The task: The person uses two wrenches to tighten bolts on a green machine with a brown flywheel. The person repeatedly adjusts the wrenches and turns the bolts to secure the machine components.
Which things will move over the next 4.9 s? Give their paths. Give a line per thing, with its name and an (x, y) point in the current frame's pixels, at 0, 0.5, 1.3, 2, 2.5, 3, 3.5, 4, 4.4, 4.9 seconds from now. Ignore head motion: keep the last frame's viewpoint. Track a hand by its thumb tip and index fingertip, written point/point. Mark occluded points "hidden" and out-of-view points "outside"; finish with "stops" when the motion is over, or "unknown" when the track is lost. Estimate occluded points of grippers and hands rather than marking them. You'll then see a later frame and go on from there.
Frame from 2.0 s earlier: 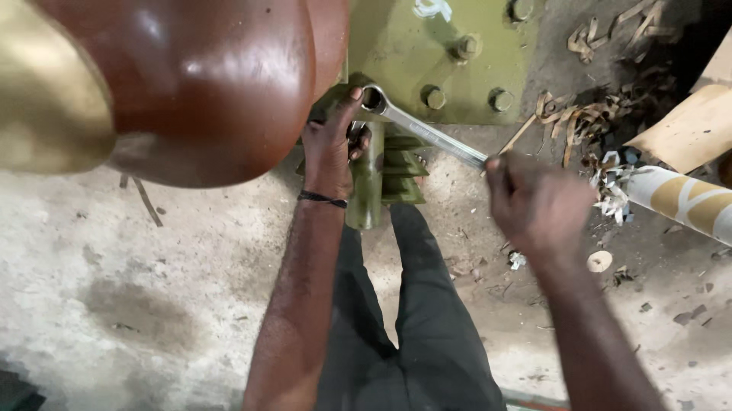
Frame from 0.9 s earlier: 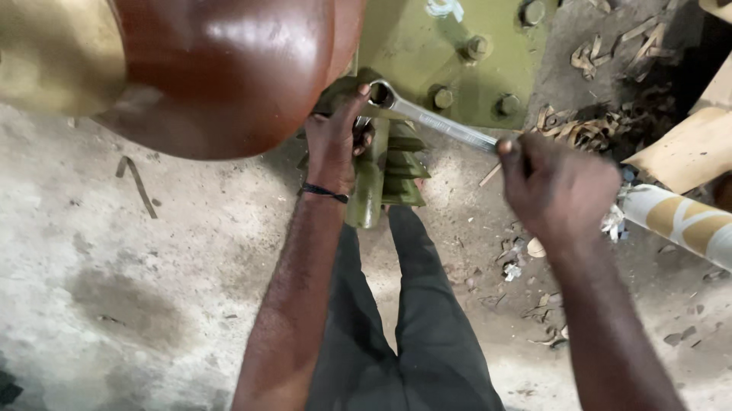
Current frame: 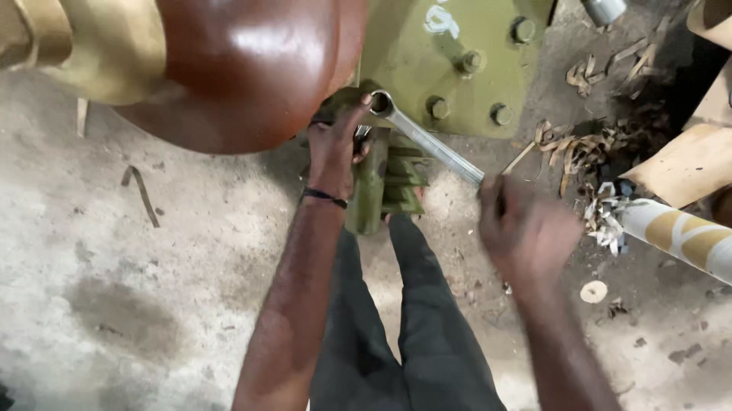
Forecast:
long silver ring wrench: (475, 175) (480, 171) (480, 127) (495, 159) (505, 122) (491, 133) (486, 156) (539, 153) (572, 99) (523, 158)
small open-end wrench: (361, 134) (362, 139) (357, 115) (368, 146) (364, 140) (360, 115) (374, 121) (387, 183) (416, 193) (434, 174)
green hex bolt: (380, 104) (380, 108) (385, 107) (389, 107) (384, 107) (389, 98) (394, 89) hidden hidden hidden
left hand: (366, 98)/(354, 102) (366, 106)/(360, 111) (351, 83)/(356, 94) (375, 107)/(367, 108) (370, 109)/(358, 107) (354, 88)/(355, 98) (376, 93)/(370, 103) (386, 170)/(388, 165) (426, 152)/(426, 154) (431, 157)/(430, 154)
right hand: (485, 180)/(496, 194) (491, 165)/(512, 190) (506, 137)/(516, 137) (511, 153)/(521, 177) (524, 111)/(534, 139) (510, 139)/(517, 142) (477, 181)/(504, 175) (509, 133)/(522, 133) (516, 104)/(537, 98) (490, 142)/(495, 140)

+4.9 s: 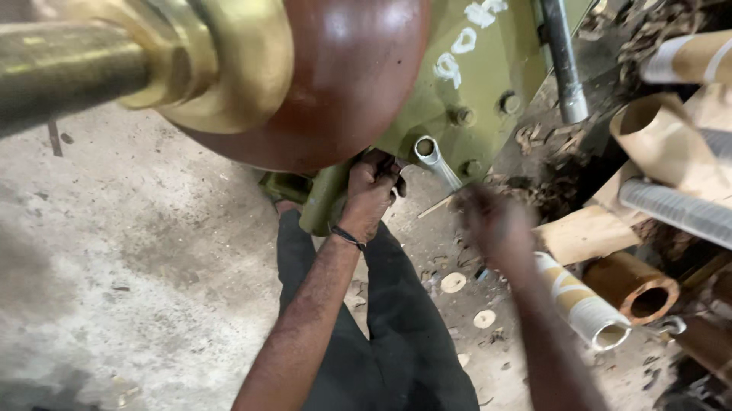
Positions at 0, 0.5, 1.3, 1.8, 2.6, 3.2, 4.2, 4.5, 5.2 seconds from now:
long silver ring wrench: (475, 205) (514, 185) (411, 225) (536, 141) (520, 174) (414, 230) (504, 204) (530, 147) (520, 184)
small open-end wrench: (393, 192) (395, 188) (398, 195) (397, 196) (403, 199) stops
left hand: (395, 176)/(396, 173) (404, 162)/(403, 163) (406, 164)/(413, 171) (404, 161)/(404, 159) (401, 165)/(402, 158) (399, 175)/(395, 169) (405, 174)/(406, 170) (401, 173)/(399, 174) (402, 169)/(398, 169)
right hand: (452, 184)/(456, 182) (489, 174)/(493, 173) (420, 214)/(408, 221) (485, 152)/(501, 146) (485, 166)/(493, 166) (419, 215)/(409, 222) (483, 191)/(479, 191) (498, 160)/(512, 156) (496, 177)/(502, 175)

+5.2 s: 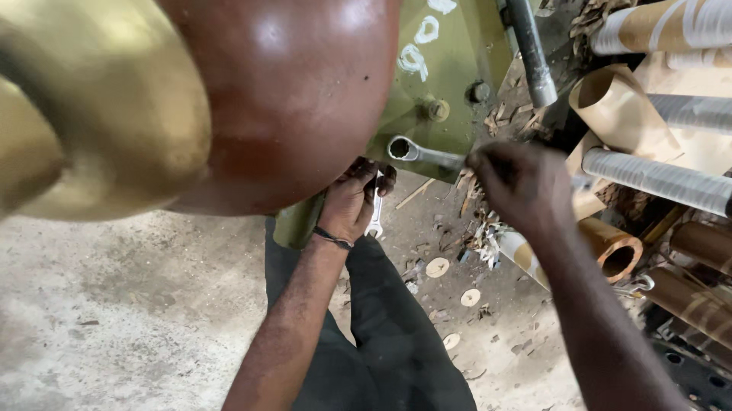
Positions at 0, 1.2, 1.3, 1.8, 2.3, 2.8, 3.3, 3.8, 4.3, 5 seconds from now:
long silver ring wrench: (494, 169) (390, 236) (352, 233) (505, 147) (388, 237) (499, 158) (467, 213) (386, 235) (493, 172) (479, 191)
small open-end wrench: (377, 200) (395, 202) (396, 202) (366, 207) (380, 198) (371, 206) stops
left hand: (373, 165)/(369, 166) (378, 172)/(377, 165) (387, 181)/(392, 172) (370, 172)/(368, 172) (374, 182)/(380, 180) (374, 171)/(373, 172) (370, 174)/(365, 169) (378, 179)/(378, 178) (371, 172)/(373, 171) (367, 173)/(369, 171)
right hand: (469, 164)/(475, 162) (391, 212)/(383, 210) (370, 222)/(360, 221) (472, 150)/(481, 149) (393, 232)/(381, 235) (463, 167)/(468, 164) (449, 204)/(446, 204) (383, 213)/(376, 215) (467, 169)/(478, 167) (462, 188)/(466, 187)

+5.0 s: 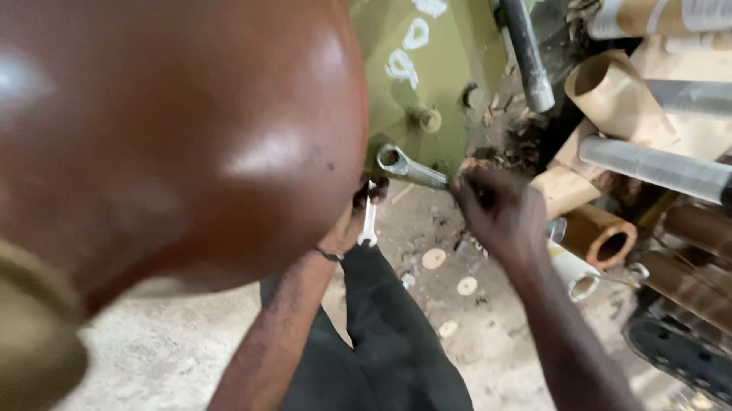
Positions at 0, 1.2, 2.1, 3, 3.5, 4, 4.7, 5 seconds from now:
long silver ring wrench: (474, 193) (370, 240) (329, 226) (381, 246) (458, 220) (353, 239) (494, 150) (348, 242)
small open-end wrench: (371, 209) hidden (401, 206) (380, 212) (367, 216) (365, 214) (363, 212) (397, 217)
left hand: (362, 174)/(363, 173) (357, 185)/(362, 172) (384, 176)/(385, 177) (358, 178)/(369, 173) (369, 171)/(367, 172) (380, 185)/(379, 189) (362, 174)/(360, 177) (379, 186)/(379, 185)
right hand: (457, 190)/(460, 189) (367, 207)/(366, 204) (354, 203)/(338, 204) (378, 214)/(366, 210) (440, 205)/(433, 204) (354, 220)/(352, 223) (474, 166)/(479, 165) (359, 225)/(354, 206)

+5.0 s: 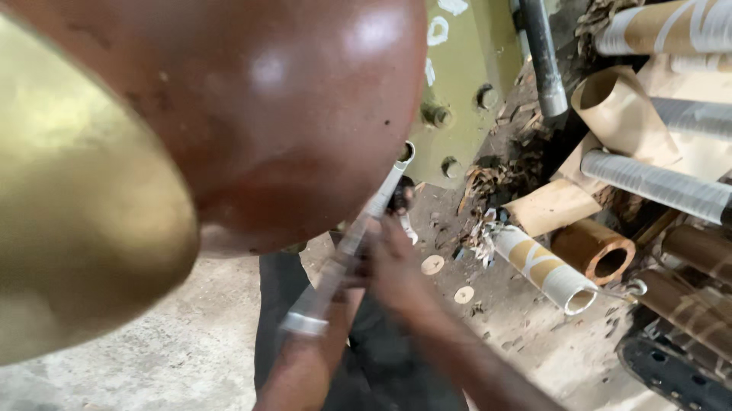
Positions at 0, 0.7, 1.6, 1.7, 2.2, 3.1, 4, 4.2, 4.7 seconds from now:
long silver ring wrench: (358, 234) (507, 162) (443, 245) (487, 203) (499, 152) (494, 188) (501, 151) (507, 149) (486, 190)
small open-end wrench: (405, 215) (369, 210) (370, 214) (372, 216) (390, 179) hidden hidden hidden (386, 159)
green hex bolt: (406, 152) (401, 152) (397, 150) (397, 150) (402, 146) (397, 151) (392, 150) (390, 149) (399, 134)
left hand: (389, 184)/(389, 182) (373, 170)/(368, 174) (379, 179)/(377, 178) (385, 171)/(382, 171) (393, 141)/(382, 154) (387, 149)/(373, 155) (384, 148)/(371, 156) (387, 146)/(375, 149) (384, 131)/(370, 140)
right hand: (371, 217)/(365, 200) (484, 167)/(489, 162) (439, 228)/(420, 240) (470, 191)/(471, 197) (490, 144)/(509, 152) (499, 184)/(505, 187) (503, 137)/(510, 159) (515, 137)/(532, 161) (498, 204)/(512, 195)

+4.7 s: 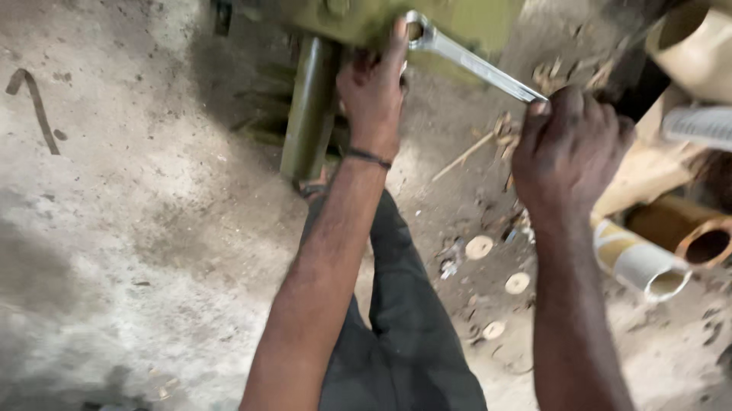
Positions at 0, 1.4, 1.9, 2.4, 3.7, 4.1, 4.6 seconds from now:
long silver ring wrench: (524, 94) (555, 44) (538, 27) (491, 128) (508, 128) (553, 74) (534, 65)
green hex bolt: (414, 31) (411, 51) (408, 26) hidden hidden (414, 38) (412, 35)
left hand: (397, 28)/(386, 54) (400, 46)/(393, 56) (391, 27)/(387, 43) (391, 25)/(389, 42) (407, 15)/(394, 37) (398, 32)/(390, 56) (395, 30)/(391, 40)
right hand: (540, 110)/(557, 94) (600, 28)/(604, 64) (588, 31)/(592, 35) (471, 171)/(524, 146) (491, 159)/(542, 135) (577, 66)/(584, 91) (572, 67)/(571, 73)

